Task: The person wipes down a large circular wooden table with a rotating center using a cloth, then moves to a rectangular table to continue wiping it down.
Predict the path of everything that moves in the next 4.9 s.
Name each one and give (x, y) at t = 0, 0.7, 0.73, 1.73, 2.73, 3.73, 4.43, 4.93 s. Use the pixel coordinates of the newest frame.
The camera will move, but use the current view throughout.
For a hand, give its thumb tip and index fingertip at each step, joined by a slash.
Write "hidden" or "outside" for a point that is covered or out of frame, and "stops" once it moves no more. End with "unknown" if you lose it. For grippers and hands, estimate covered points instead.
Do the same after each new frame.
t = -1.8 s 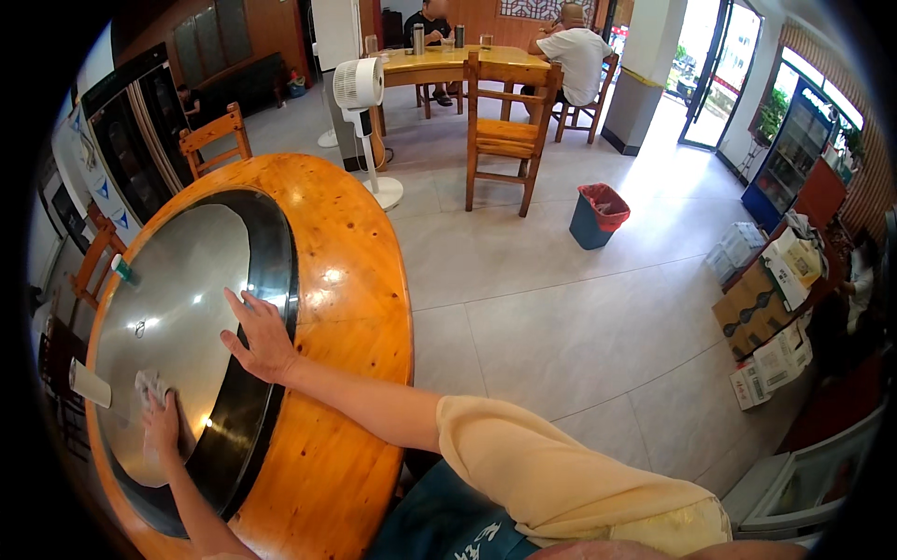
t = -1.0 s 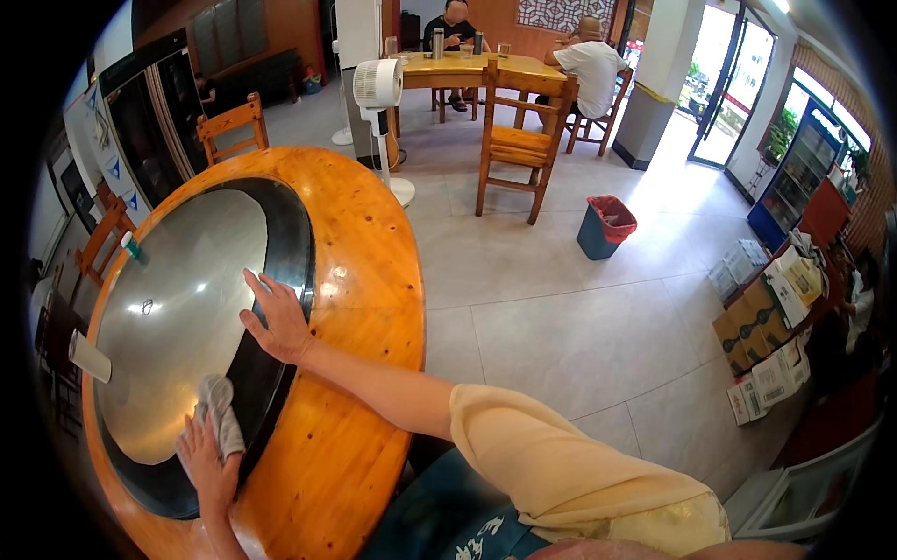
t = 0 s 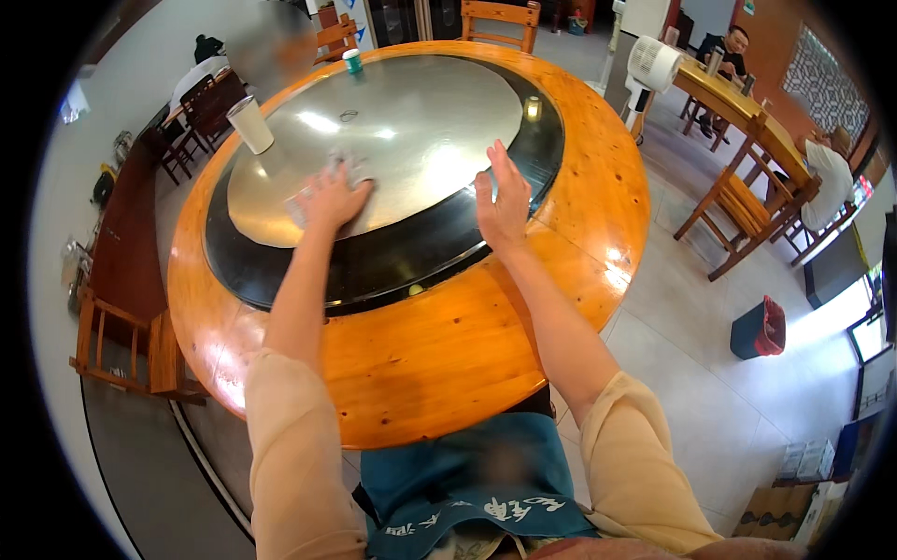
grey striped cleaning cloth: (320, 193) (465, 191) (464, 192) (438, 225) (239, 222) (316, 249) (272, 198) (443, 154)
round steel turntable with black rim: (381, 157) (377, 154) (376, 155) (364, 153) (375, 157) (368, 167) (406, 156) (480, 146)
left hand: (369, 185)/(343, 157) (496, 243)/(486, 188) (494, 247)/(484, 192) (408, 273)/(438, 236) (232, 266)/(242, 235) (339, 300)/(325, 261) (292, 204)/(274, 188) (447, 182)/(449, 161)
right hand: (477, 174)/(498, 144) (485, 178)/(495, 150) (484, 179)/(493, 152) (496, 179)/(500, 154) (481, 178)/(486, 155) (499, 171)/(500, 155) (475, 177)/(490, 154) (472, 178)/(492, 151)

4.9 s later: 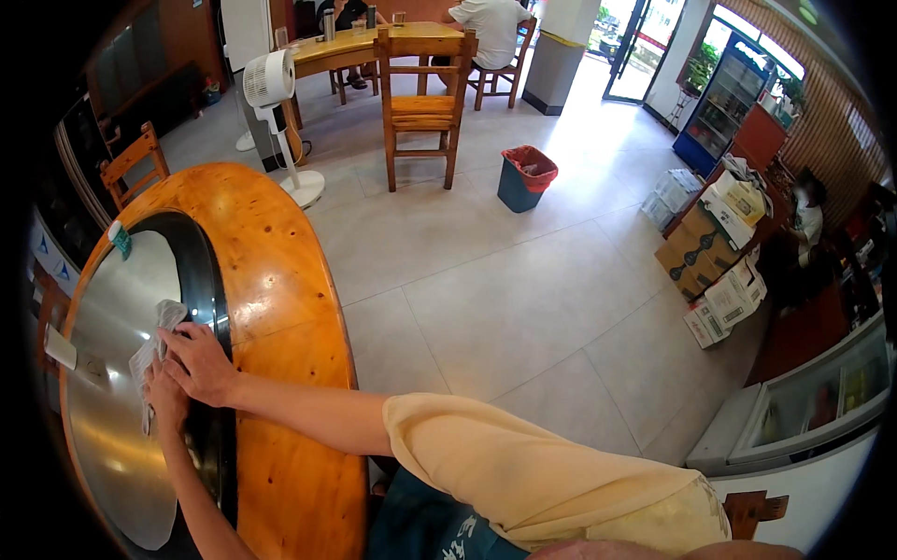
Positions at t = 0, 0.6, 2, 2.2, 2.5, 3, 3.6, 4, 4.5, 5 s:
grey striped cleaning cloth: (154, 353) (186, 446) hidden hidden hidden hidden (190, 245) (192, 241) (199, 256) (207, 295)
left hand: (176, 372)/(163, 351) (186, 492)/(165, 450) unknown
right hand: (170, 367)/(162, 329) (170, 363)/(159, 335) (184, 348)/(177, 317) (186, 346)/(179, 314) (179, 341)/(178, 305) (189, 323)/(206, 291) (216, 304)/(227, 288) (223, 285)/(234, 273) (221, 280)/(242, 249) (232, 268)/(252, 246)

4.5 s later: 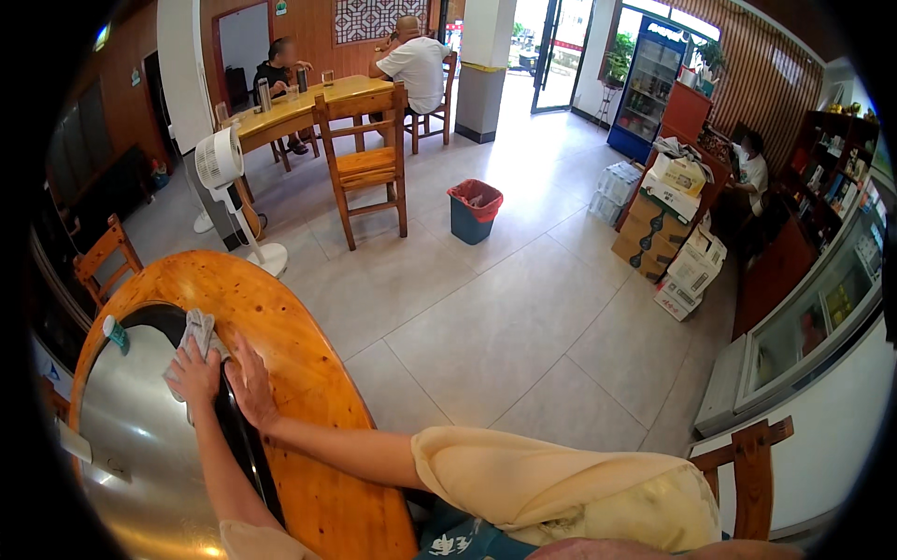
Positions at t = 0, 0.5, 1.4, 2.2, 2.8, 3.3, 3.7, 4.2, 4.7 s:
grey striped cleaning cloth: (195, 343) (213, 378) (185, 516) (257, 410) (246, 540) (205, 471) (223, 481) (246, 526) (203, 408)
round steel turntable with black rim: (150, 448) (150, 448) (170, 452) (166, 454) (166, 483) stops
left hand: (213, 355)/(190, 340) (226, 406)/(203, 379) (205, 538)/(176, 529) (255, 471)/(239, 439) (225, 549)/(200, 517) (223, 486)/(179, 465) (467, 492)/(461, 488) (486, 472)/(479, 466) (494, 466)/(484, 454)
right hand: (228, 362)/(240, 331) (235, 349)/(247, 326) (205, 463)/(181, 413) (206, 465)/(183, 417) (216, 501)/(184, 469) (225, 496)/(183, 456) (235, 491)/(199, 463) (261, 530)/(234, 517) (218, 419)/(203, 403)

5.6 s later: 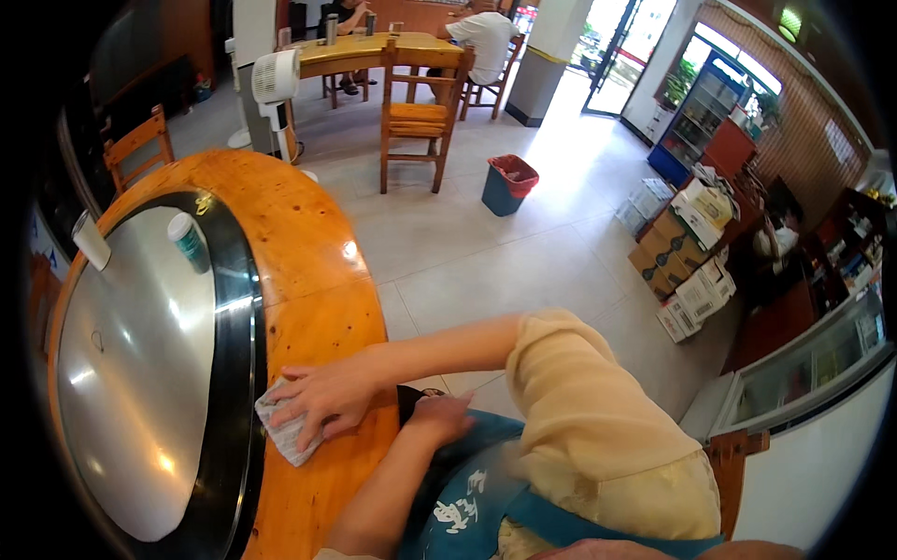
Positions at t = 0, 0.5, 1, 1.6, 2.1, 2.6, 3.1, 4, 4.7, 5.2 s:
grey striped cleaning cloth: (287, 420) (259, 391) (255, 328) (258, 211) (253, 268) (260, 402) (273, 537) (309, 252) (240, 469) (220, 318)
left hand: (470, 423)/(468, 395) (463, 431)/(462, 403) (463, 438)/(460, 408) (469, 442)/(463, 434) (471, 423)/(463, 413) (477, 406)/(471, 390) (479, 387)/(470, 374) (488, 350)/(484, 335) (506, 393)/(506, 375) (507, 391)/(508, 370)
right hand: (325, 441)/(301, 454) (285, 410)/(275, 427) (274, 341)/(262, 353) (253, 218)/(246, 207) (256, 280)/(244, 248) (281, 413)/(245, 388) (295, 526)/(267, 541) (299, 268)/(281, 260) (273, 490)/(251, 490) (222, 344)/(208, 328)

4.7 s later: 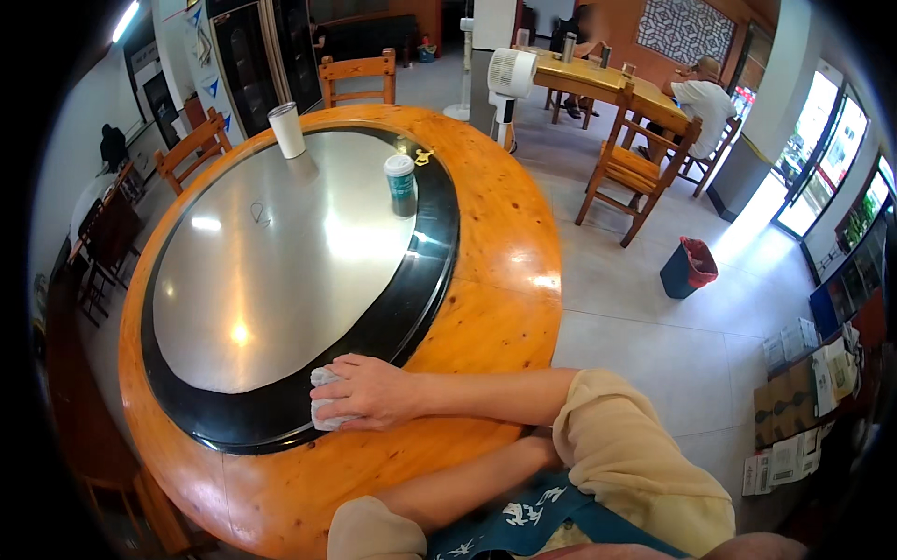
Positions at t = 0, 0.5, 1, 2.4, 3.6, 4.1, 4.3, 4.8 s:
grey striped cleaning cloth: (328, 398) (391, 267) (335, 358) (343, 329) (336, 367) (355, 299) (352, 294) (314, 360)
left hand: (596, 469)/(606, 454) (599, 468)/(611, 450) (594, 472)/(606, 454) (571, 472)/(583, 453) (565, 474)/(569, 460) (544, 482)/(548, 462) stops
right hand: (345, 430)/(325, 419) (381, 290)/(374, 270) (343, 381)/(323, 362) (349, 353)/(332, 328) (354, 398)/(317, 355) (343, 299)/(348, 266) (347, 308)/(346, 270) (315, 393)/(306, 362)

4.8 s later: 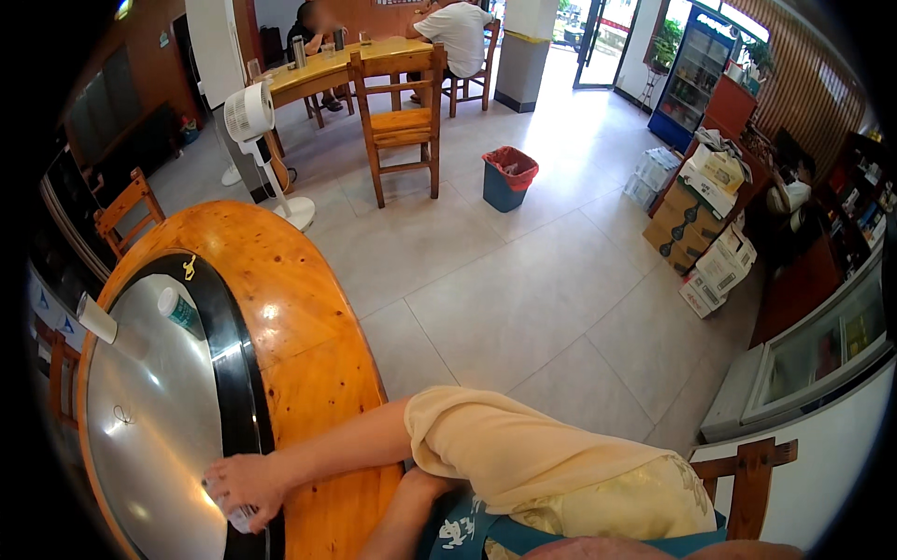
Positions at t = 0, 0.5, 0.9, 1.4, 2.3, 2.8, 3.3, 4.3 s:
grey striped cleaning cloth: (233, 504) (213, 386) (215, 450) (219, 468) (165, 483) (215, 516) (212, 332) (262, 313)
left hand: (479, 478)/(478, 449) (478, 477)/(479, 446) (492, 455)/(492, 429) (503, 424)/(497, 404) unknown
right hand: (255, 529)/(230, 509) (224, 414)/(207, 396) (233, 472)/(211, 459) (238, 471)/(215, 471) (175, 494)/(159, 481) (232, 513)/(213, 518) (224, 354)/(208, 340) (269, 324)/(254, 312)

